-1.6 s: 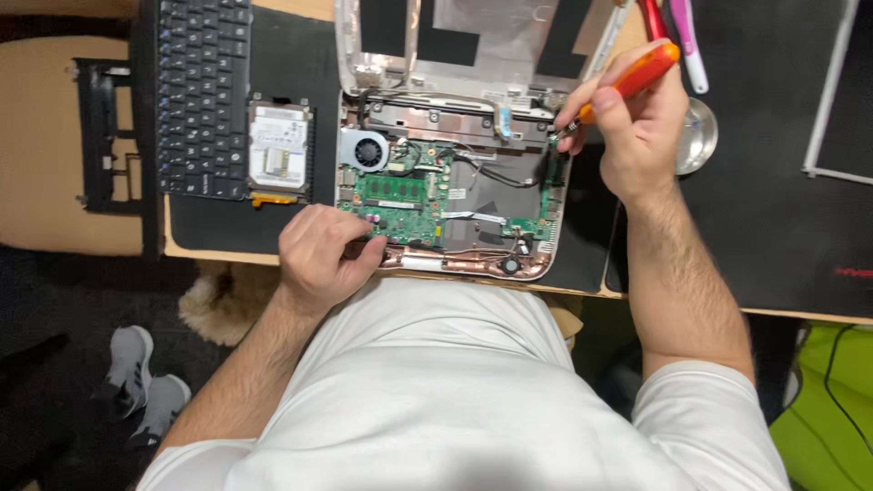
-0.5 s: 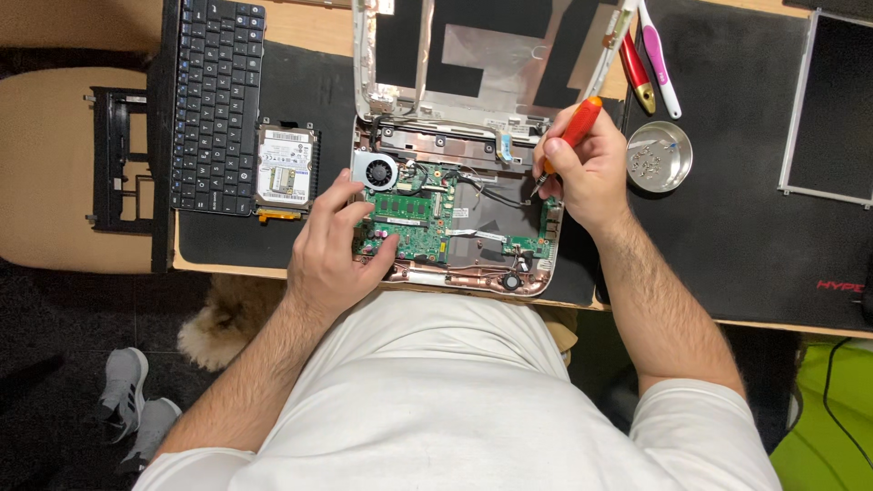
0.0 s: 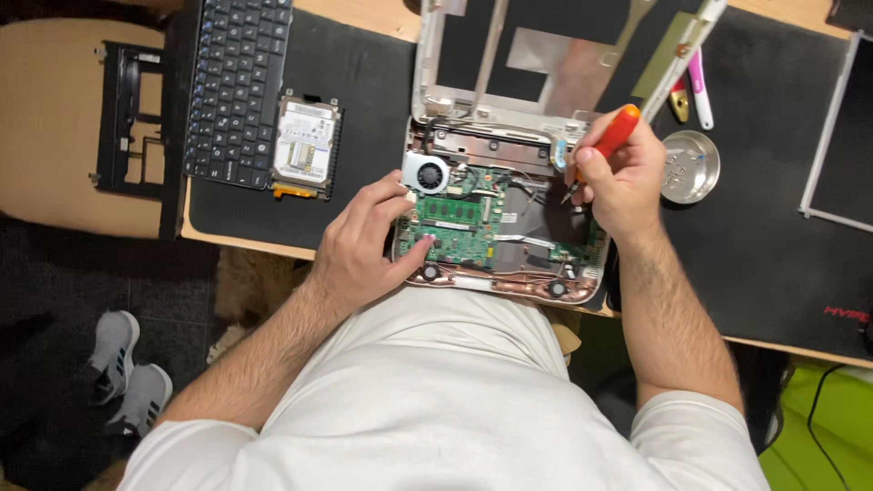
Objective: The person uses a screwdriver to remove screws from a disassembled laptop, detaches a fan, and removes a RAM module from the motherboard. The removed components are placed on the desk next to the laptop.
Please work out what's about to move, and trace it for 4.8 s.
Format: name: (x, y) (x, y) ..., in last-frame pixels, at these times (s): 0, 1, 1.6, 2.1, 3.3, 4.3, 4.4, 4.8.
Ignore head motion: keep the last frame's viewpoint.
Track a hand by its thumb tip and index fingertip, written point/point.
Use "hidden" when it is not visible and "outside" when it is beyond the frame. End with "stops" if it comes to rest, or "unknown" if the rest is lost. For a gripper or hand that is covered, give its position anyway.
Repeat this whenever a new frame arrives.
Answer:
red and orange screwdriver: (604, 146) (500, 146) (508, 166) hidden (495, 179) (493, 180) (492, 180) (506, 176)
left hand: (430, 236)/(412, 208) (462, 241)/(442, 190) (438, 172)/(445, 165) (446, 172)/(448, 168) (448, 172)/(449, 171) (452, 169)/(449, 176) (452, 168)/(450, 174) (449, 171)/(456, 169)
right hand: (580, 146)/(586, 141) (478, 150)/(503, 133) (514, 180)/(529, 180) (495, 176)/(497, 179) (486, 177)/(494, 178) (487, 174)/(494, 177) stops

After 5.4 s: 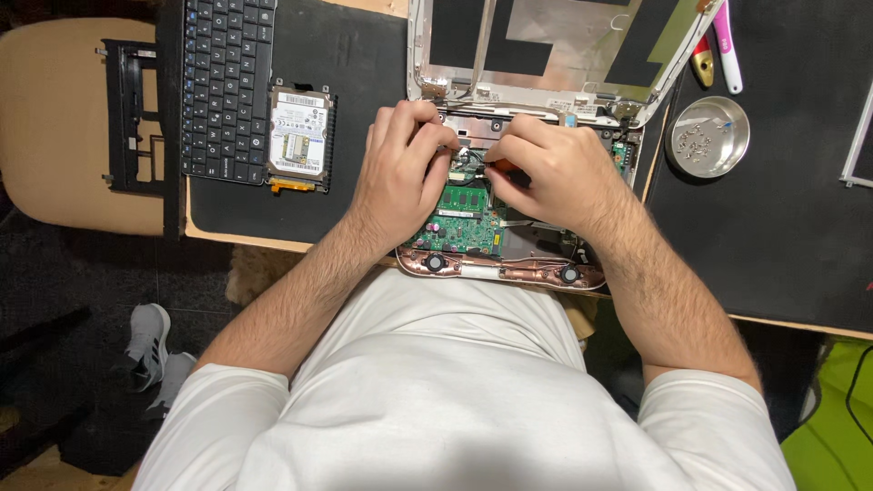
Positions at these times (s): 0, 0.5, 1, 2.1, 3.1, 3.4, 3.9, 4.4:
left hand: (443, 148)/(449, 148) (454, 164)/(451, 163) (453, 160)/(447, 160) (453, 160)/(450, 158) (452, 154)/(445, 158) (445, 144)/(449, 138) (444, 151)/(451, 146) (437, 153)/(441, 147)

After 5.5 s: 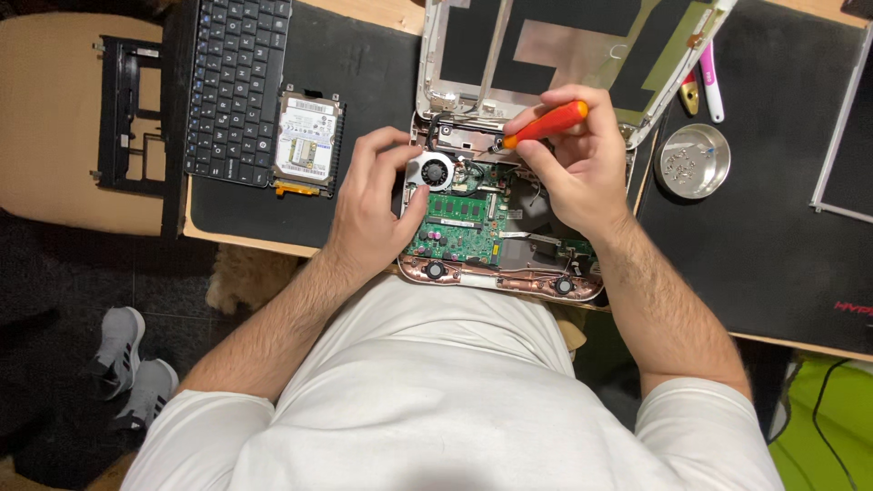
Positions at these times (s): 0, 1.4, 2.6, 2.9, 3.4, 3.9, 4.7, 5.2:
red and orange screwdriver: (537, 128) (435, 121) (427, 123) (424, 123) (428, 127) (433, 122) (428, 121) (426, 130)
right hand: (522, 139)/(547, 104) (433, 129)/(430, 96) (426, 124)/(406, 100) (411, 129)/(408, 110) (419, 127)/(436, 110) (420, 130)/(438, 97) (437, 104)/(409, 105) (430, 119)/(408, 123)

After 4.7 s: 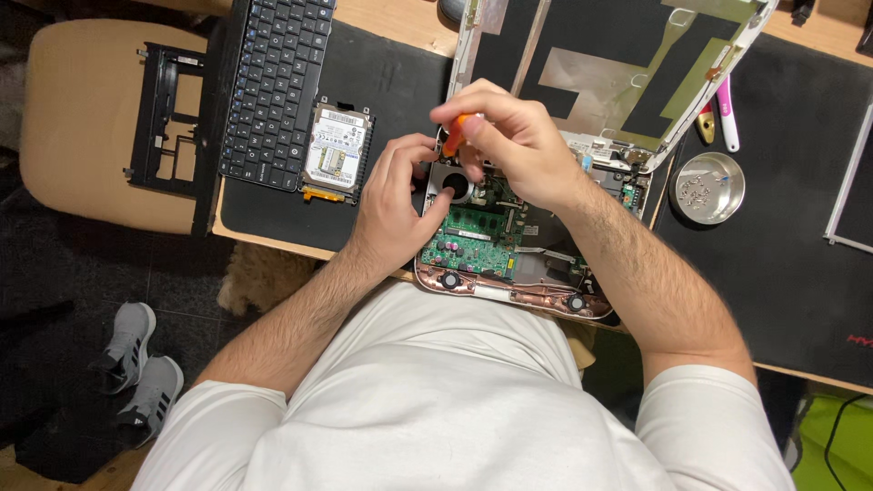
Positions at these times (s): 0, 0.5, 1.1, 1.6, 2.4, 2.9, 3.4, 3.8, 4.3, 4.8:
right hand: (465, 120)/(438, 119) (458, 133)/(435, 136) (462, 125)/(470, 113) (468, 130)/(462, 126) (465, 122)/(444, 127) (480, 105)/(439, 98) (467, 122)/(463, 119) (469, 113)/(452, 118) (479, 111)/(446, 93) (449, 133)/(459, 113)

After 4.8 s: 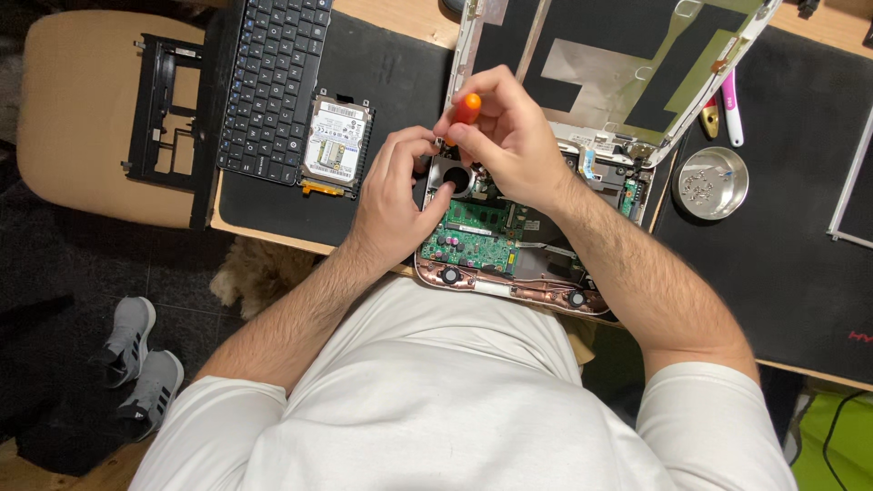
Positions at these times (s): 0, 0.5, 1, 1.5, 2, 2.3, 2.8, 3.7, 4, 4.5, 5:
red and orange screwdriver: (462, 119) (468, 109) (536, 136) (820, 177) (811, 179) (554, 182) (468, 174) (453, 184) (454, 187) (458, 179) (462, 178)
left hand: (445, 184)/(432, 154) (447, 184)/(433, 153) (447, 184)/(434, 154) (446, 186)/(435, 156) (430, 191)/(433, 160) (433, 197)/(435, 156) stops
right hand: (451, 126)/(461, 105) (466, 105)/(459, 80) (538, 127)/(536, 110) (780, 160)/(811, 168) (799, 166)/(791, 167) (530, 200)/(544, 164) (457, 187)/(464, 159) (469, 177)/(435, 163) (464, 183)/(443, 178) (475, 166)/(441, 164) (469, 178)/(458, 156)

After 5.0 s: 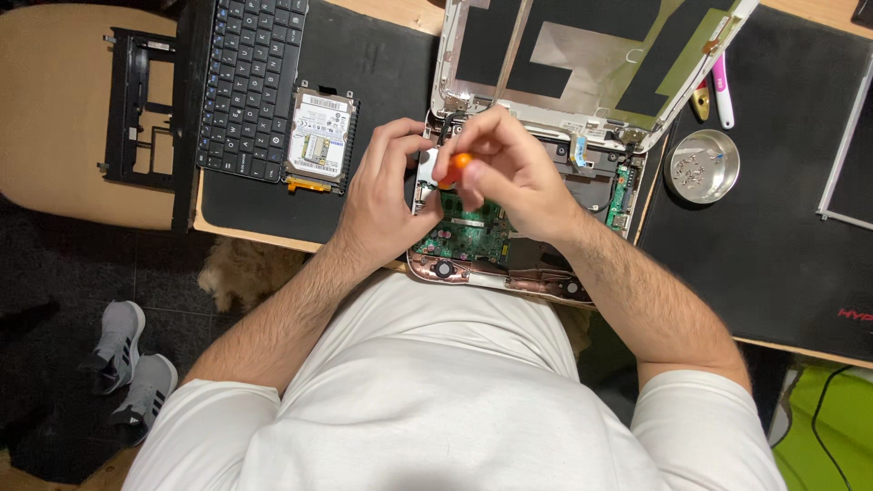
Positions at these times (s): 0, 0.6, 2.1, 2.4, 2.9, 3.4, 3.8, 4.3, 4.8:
red and orange screwdriver: (454, 169) (454, 167) (505, 138) (492, 142) (517, 131) (535, 128) (533, 129) (526, 133) (514, 144)
silver cooling fan: (435, 168) (435, 168) (446, 171) (445, 171) (452, 171) (453, 173) (455, 174) (450, 175) (452, 167)
left hand: (431, 194)/(430, 144) (431, 192)/(431, 144) (431, 190)/(437, 149) (449, 189)/(446, 145) (452, 185)/(449, 148) (457, 185)/(447, 154) (453, 183)/(446, 162) (453, 191)/(442, 160) (467, 176)/(441, 157)
right hand: (462, 169)/(450, 147) (467, 160)/(445, 155) (499, 130)/(513, 120) (484, 135)/(499, 129) (525, 113)/(529, 112) (535, 111)/(533, 105) (532, 110)/(530, 107) (521, 118)/(525, 114) (508, 136)/(519, 126)

